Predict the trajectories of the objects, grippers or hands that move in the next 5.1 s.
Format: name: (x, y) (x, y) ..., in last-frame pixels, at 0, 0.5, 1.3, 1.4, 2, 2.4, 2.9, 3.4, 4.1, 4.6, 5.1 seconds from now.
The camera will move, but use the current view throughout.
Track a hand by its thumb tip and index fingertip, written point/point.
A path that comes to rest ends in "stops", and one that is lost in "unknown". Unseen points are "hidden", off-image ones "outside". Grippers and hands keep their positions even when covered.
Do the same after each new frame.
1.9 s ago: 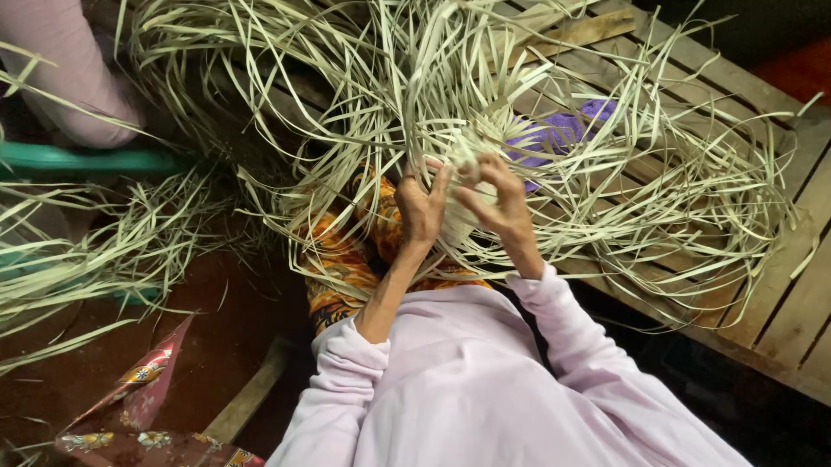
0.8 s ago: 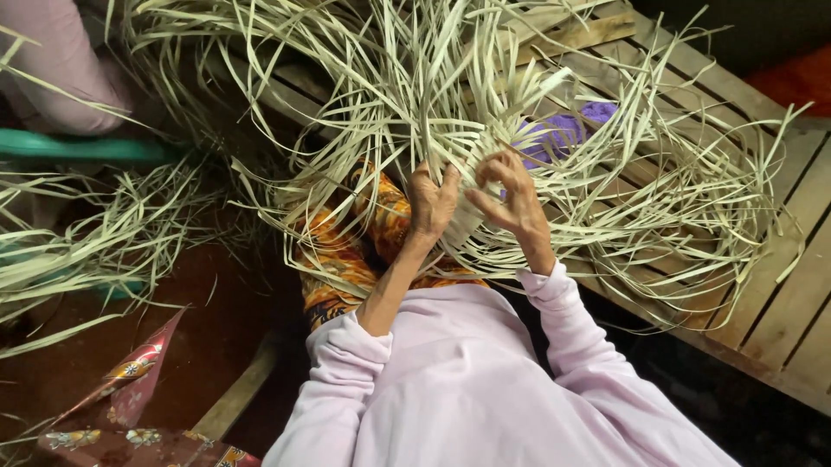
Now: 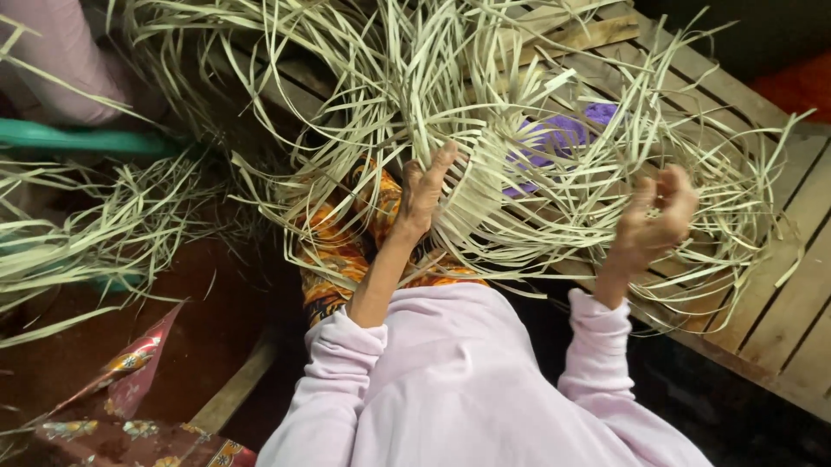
left hand: (453, 151)/(461, 152) (431, 149)/(442, 160) (459, 157)/(455, 158) (460, 156)/(455, 156) (390, 111)/(397, 109) (411, 146)/(409, 138) (421, 152)/(408, 158) (442, 204)/(427, 202) (467, 212)/(472, 207) (461, 206)/(458, 202) (428, 203)/(428, 205)
right hand: (652, 173)/(666, 172) (529, 200)/(516, 213) (490, 183)/(490, 178) (487, 184)/(486, 176) (469, 186)/(468, 185) (467, 182)/(465, 184) (470, 184)/(469, 187) (482, 190)/(484, 189) (476, 194)/(471, 191) (474, 191)/(464, 195) (484, 188)/(470, 185)

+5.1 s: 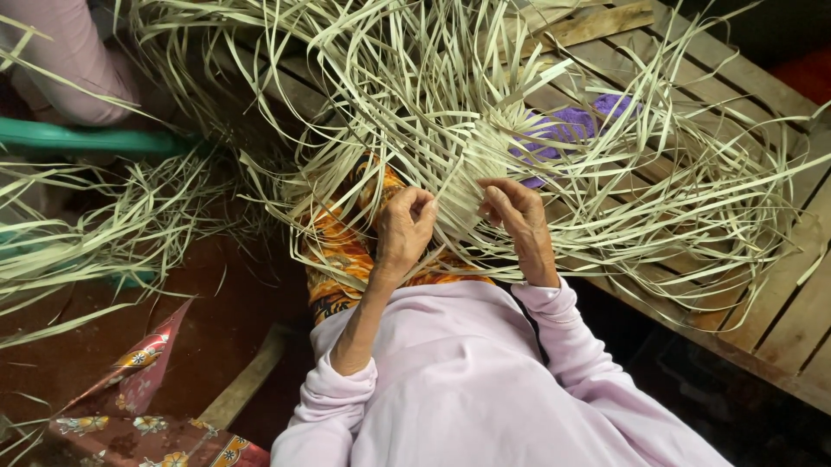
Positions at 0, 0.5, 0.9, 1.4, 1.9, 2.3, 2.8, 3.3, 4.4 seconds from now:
left hand: (433, 202)/(433, 203) (448, 170)/(442, 153) (470, 156)/(459, 150) (480, 148)/(474, 145) (479, 153)/(476, 148) (472, 145)/(477, 151) (479, 145)/(478, 148) (484, 149)/(479, 157) (489, 137)/(484, 138)
right hand: (489, 188)/(475, 184) (491, 184)/(486, 178) (484, 170)/(485, 150) (482, 157)/(488, 155) (488, 153)/(493, 152) (482, 149)/(488, 139) (498, 180)/(510, 160) (696, 159)/(693, 163) (506, 136)/(507, 137)

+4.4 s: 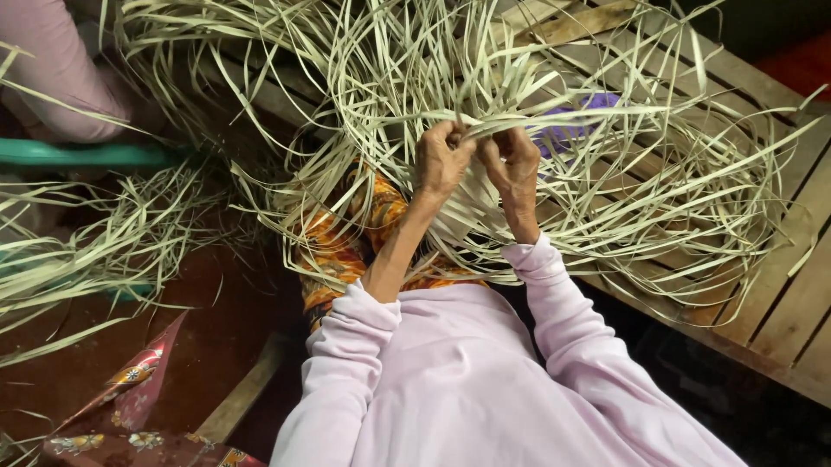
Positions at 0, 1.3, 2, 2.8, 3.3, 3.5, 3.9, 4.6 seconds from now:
partly woven palm-leaf basket with long loose strips: (475, 182) (472, 179) (463, 174) stops
left hand: (473, 141)/(469, 142) (463, 116)/(455, 133) (364, 99)/(352, 130) (522, 275)/(536, 275) (516, 294)/(515, 295) (485, 278)/(481, 285) (483, 172)/(475, 165) (302, 67)/(295, 84)
right hand: (490, 140)/(491, 140) (622, 149)/(638, 139) (495, 155)/(495, 138) (501, 198)/(482, 195) (700, 165)/(699, 155) (799, 164)/(794, 180) (542, 151)/(552, 136) (493, 164)/(495, 148)

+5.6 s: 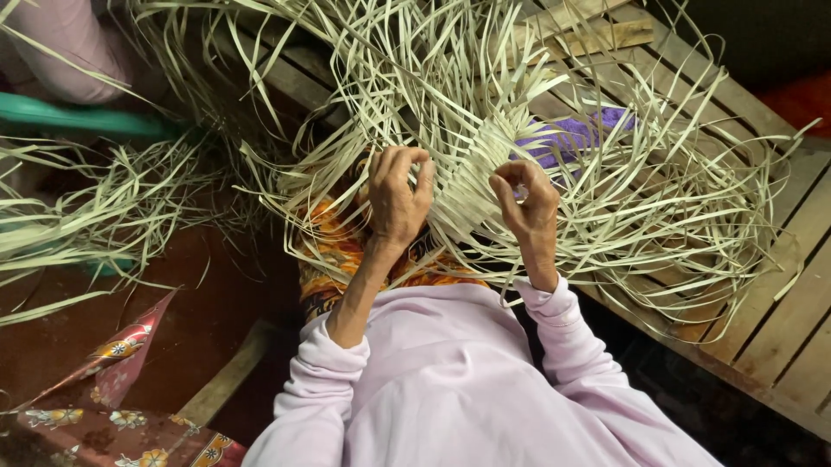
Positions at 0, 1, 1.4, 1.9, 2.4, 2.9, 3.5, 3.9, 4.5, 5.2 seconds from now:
partly woven palm-leaf basket with long loose strips: (473, 176) (478, 173) (480, 173) (472, 175) (469, 181) (476, 181) (505, 185) (521, 193) (514, 195) (496, 193)
left hand: (426, 162)/(427, 159) (456, 159)/(443, 147) (448, 152)/(436, 144) (433, 159)/(418, 156) (465, 174)/(462, 176) (487, 168)/(482, 174) (520, 166)/(496, 190) (549, 172)/(509, 201) (529, 195)/(503, 204) (460, 209)/(453, 219)
right hand: (496, 175)/(497, 176) (467, 214)/(461, 196) (469, 214)/(466, 194) (467, 193)/(469, 171) (465, 159)/(471, 142) (476, 155)/(485, 141) (537, 161)/(526, 156) (549, 181)/(543, 181) (461, 233)/(463, 228) (446, 245)/(443, 240)

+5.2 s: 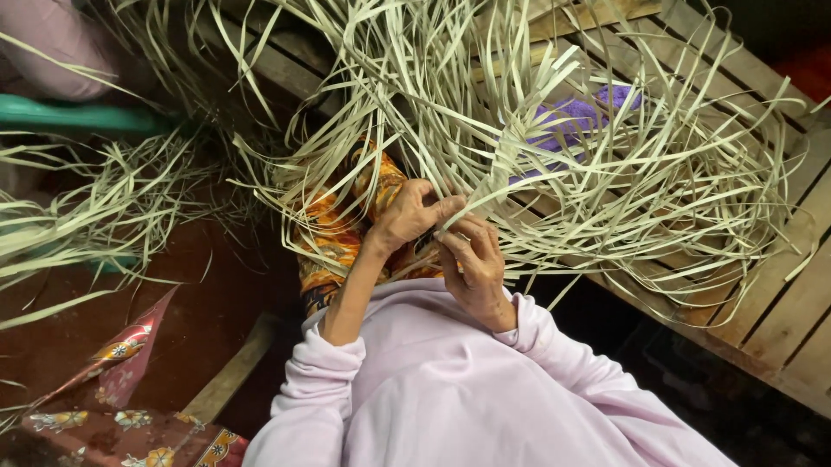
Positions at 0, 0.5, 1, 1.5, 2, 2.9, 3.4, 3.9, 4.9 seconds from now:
partly woven palm-leaf basket with long loose strips: (491, 184) (479, 189) (484, 187) (492, 182) (494, 182) (474, 176) (458, 197) stops
left hand: (454, 201)/(448, 211) (454, 189)/(450, 202) (491, 170)/(483, 188) (490, 175)/(484, 182) (487, 181)/(479, 183) (360, 210)/(364, 178) (384, 209)/(302, 132) (465, 226)/(465, 237) (320, 105)/(292, 93)
right hand: (440, 239)/(437, 234) (422, 243)/(417, 241) (435, 262)/(413, 263) (609, 195)/(607, 188) (596, 225)/(634, 234) (718, 178)/(697, 172) (810, 160)/(780, 118) (829, 136)/(812, 118) (531, 175)/(522, 167)

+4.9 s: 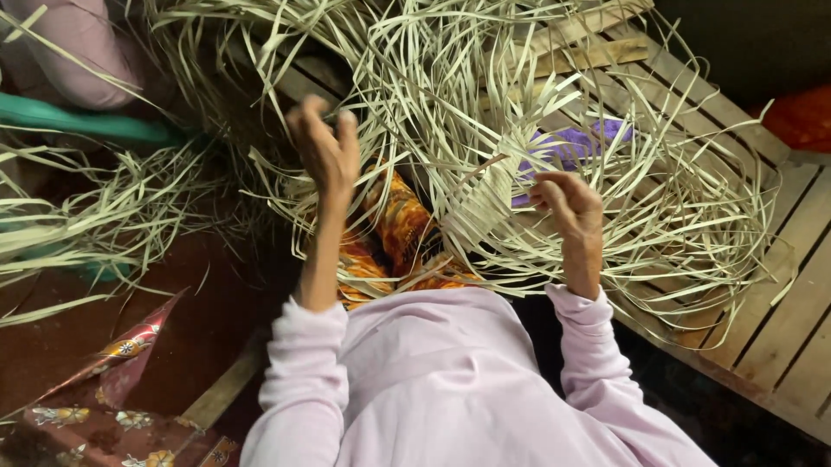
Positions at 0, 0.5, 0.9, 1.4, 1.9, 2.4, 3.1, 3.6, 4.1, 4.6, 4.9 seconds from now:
partly woven palm-leaf basket with long loose strips: (486, 192) (487, 194) (487, 193) (491, 188) (492, 188) (502, 194) (512, 194) (528, 196) (529, 190) stops
left hand: (349, 114)/(324, 101) (351, 202)/(358, 193) (426, 169)/(388, 140) (435, 183)/(436, 196) (458, 187)/(450, 200) (505, 173)/(480, 193) (507, 179)/(505, 184) (530, 191)/(524, 201) (528, 197)/(504, 213) (493, 198)/(487, 199) (494, 211)/(479, 218)
right hand: (546, 183)/(537, 176) (491, 200)/(502, 219) (487, 200)/(495, 221) (486, 199)/(492, 219) (482, 201)/(486, 220) (535, 175)/(518, 182) (523, 184)/(510, 169) (526, 184)/(529, 178) (525, 177)/(532, 181) (532, 168)/(540, 176) (530, 167)/(540, 175)

